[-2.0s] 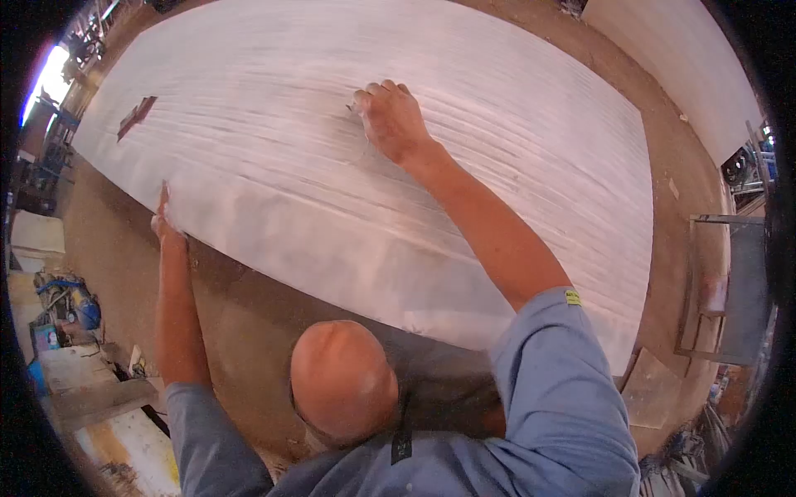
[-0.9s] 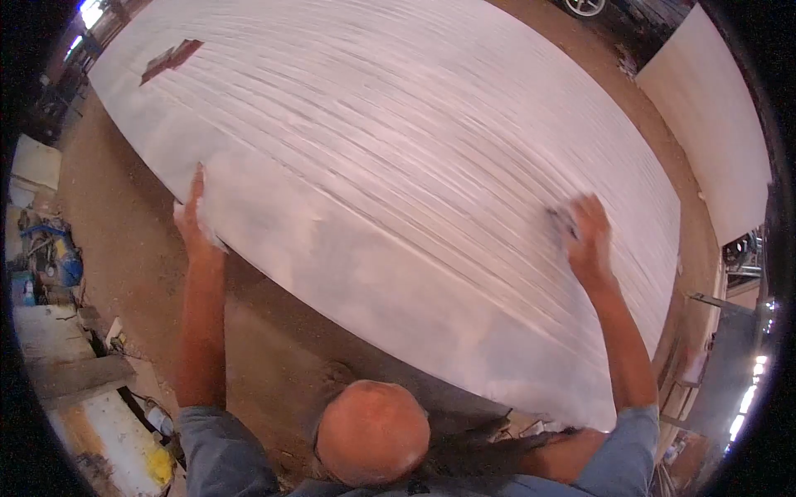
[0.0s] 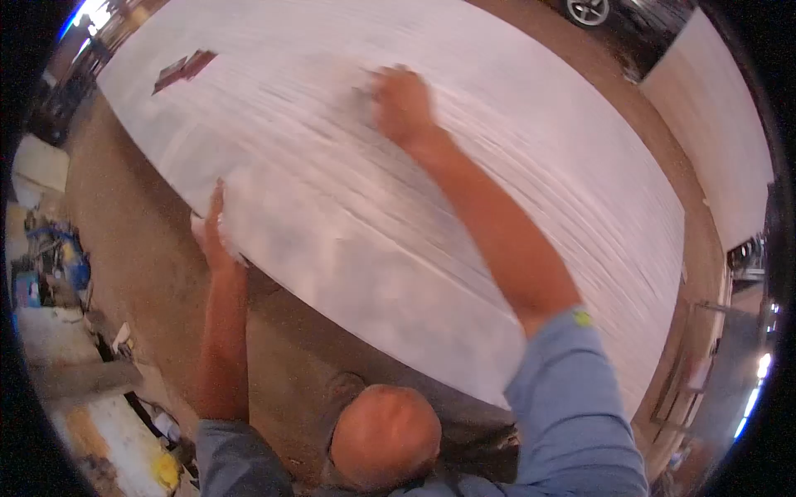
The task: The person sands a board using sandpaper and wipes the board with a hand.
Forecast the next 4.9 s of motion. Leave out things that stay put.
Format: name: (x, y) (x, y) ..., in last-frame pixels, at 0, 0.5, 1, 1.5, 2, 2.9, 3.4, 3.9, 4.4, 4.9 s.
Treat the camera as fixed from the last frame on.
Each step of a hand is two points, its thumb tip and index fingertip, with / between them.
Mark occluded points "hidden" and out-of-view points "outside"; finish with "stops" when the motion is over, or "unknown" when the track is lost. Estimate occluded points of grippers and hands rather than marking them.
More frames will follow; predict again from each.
folded gray sandpaper: (372, 89) (621, 293) (637, 315) (670, 344) (658, 332) (649, 313) (466, 132) (599, 252) (627, 277) (635, 287)
left hand: (222, 184)/(216, 184) (222, 188)/(222, 180) (216, 184)/(211, 172) (204, 175)/(204, 165) (209, 172)/(207, 161) (242, 211)/(229, 182) (218, 176)/(223, 184) (225, 181)/(228, 182) (224, 183)/(228, 179) (205, 184)/(210, 172)
right hand: (379, 102)/(379, 92) (623, 297)/(624, 280) (638, 318)/(639, 309) (668, 347)/(672, 339) (660, 332)/(661, 323) (650, 317)/(653, 306) (474, 147)/(472, 135) (602, 259)/(602, 239) (627, 283)/(628, 266) (638, 291)/(640, 278)

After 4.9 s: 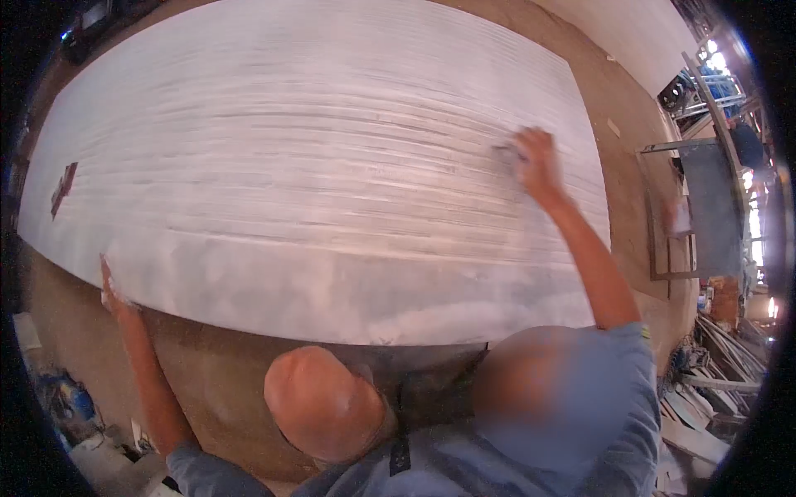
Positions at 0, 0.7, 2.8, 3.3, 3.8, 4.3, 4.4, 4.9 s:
folded gray sandpaper: (510, 152) (598, 186) (549, 152) (390, 111) (193, 102) (459, 123) (337, 104) (480, 133)
right hand: (517, 153)/(510, 140) (601, 189)/(600, 176) (547, 157)/(539, 138) (397, 115)/(387, 97) (195, 108)/(192, 97) (454, 126)/(444, 110) (350, 108)/(328, 90) (492, 132)/(480, 119)

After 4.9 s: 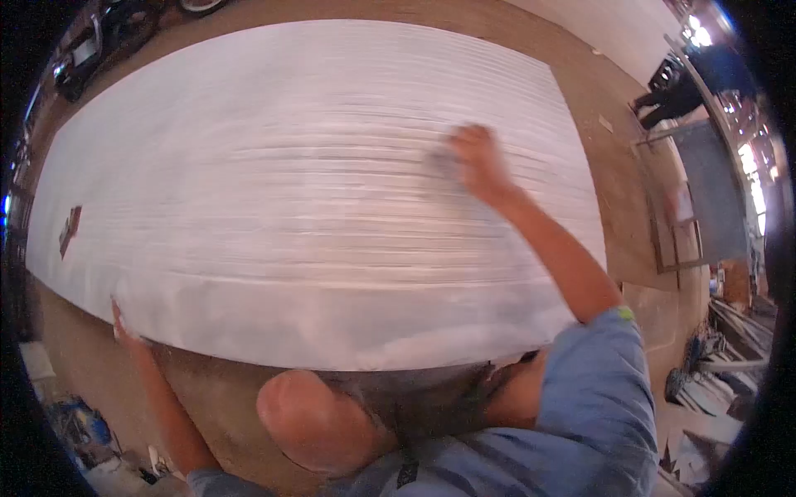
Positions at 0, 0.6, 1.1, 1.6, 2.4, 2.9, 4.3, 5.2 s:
folded gray sandpaper: (448, 160) (572, 174) (589, 177) (617, 183) (482, 146) (472, 142) (263, 121) (439, 121)
left hand: (114, 306)/(123, 295) (107, 301)/(115, 291) (107, 300)/(114, 292) (108, 297)/(113, 290) (115, 296)/(107, 293) (114, 300)/(114, 295) stops
right hand: (460, 157)/(447, 145) (578, 178)/(576, 166) (590, 181)/(585, 168) (619, 185)/(615, 177) (495, 145)/(487, 138) (480, 144)/(472, 128) (276, 122)/(256, 109) (451, 121)/(436, 106)

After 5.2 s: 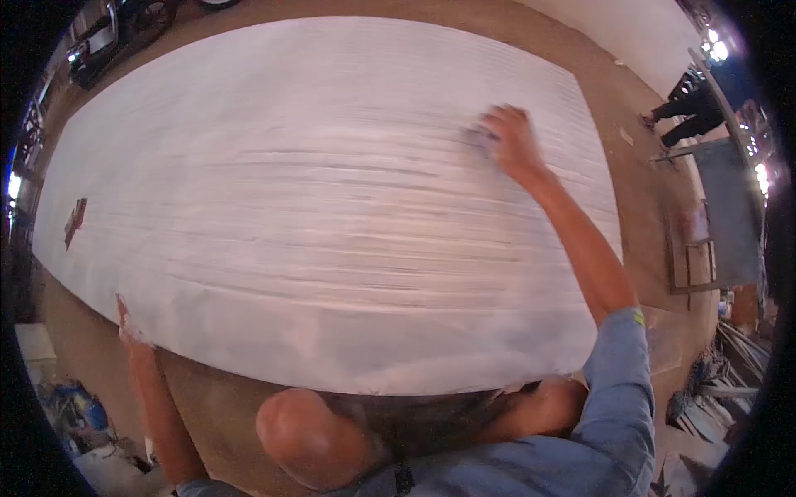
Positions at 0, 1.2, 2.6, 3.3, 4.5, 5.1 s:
folded gray sandpaper: (483, 137) (423, 131) (395, 108) (486, 105) (570, 131) (384, 70)
left hand: (120, 309)/(126, 294) (120, 307)/(122, 294) (115, 305)/(122, 295) (132, 290)/(105, 282) (285, 125)/(264, 108) (284, 125)/(264, 108)
right hand: (495, 137)/(480, 120) (438, 134)/(426, 125) (415, 106)/(396, 94) (494, 106)/(486, 95) (574, 132)/(571, 121) (397, 72)/(394, 67)

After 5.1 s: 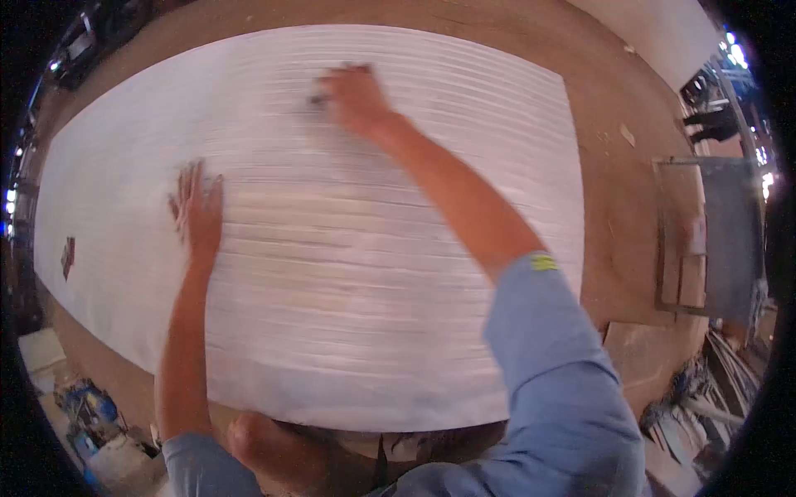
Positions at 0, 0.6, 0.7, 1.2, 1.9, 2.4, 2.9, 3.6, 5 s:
folded gray sandpaper: (320, 99) (400, 94) (297, 88) (595, 134) (611, 148) (332, 66) (416, 63) (505, 72) hidden
right hand: (335, 102)/(332, 93) (410, 95)/(394, 77) (313, 86)/(300, 79) (595, 141)/(593, 125) (598, 153)/(599, 139) (342, 66)/(331, 58) (426, 65)/(411, 47) (512, 72)/(505, 57) (443, 99)/(442, 88)

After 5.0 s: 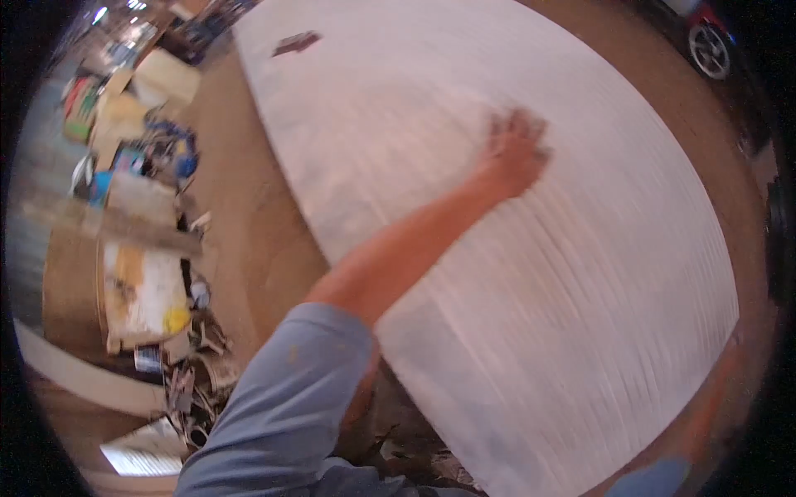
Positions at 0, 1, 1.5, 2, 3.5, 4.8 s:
folded gray sandpaper: hidden (561, 311) (489, 325) (432, 332) (519, 474) (134, 207)
left hand: (548, 153)/(541, 122) (521, 367)/(553, 293) unknown
right hand: (690, 270)/(694, 260) (576, 314)/(592, 284) unknown

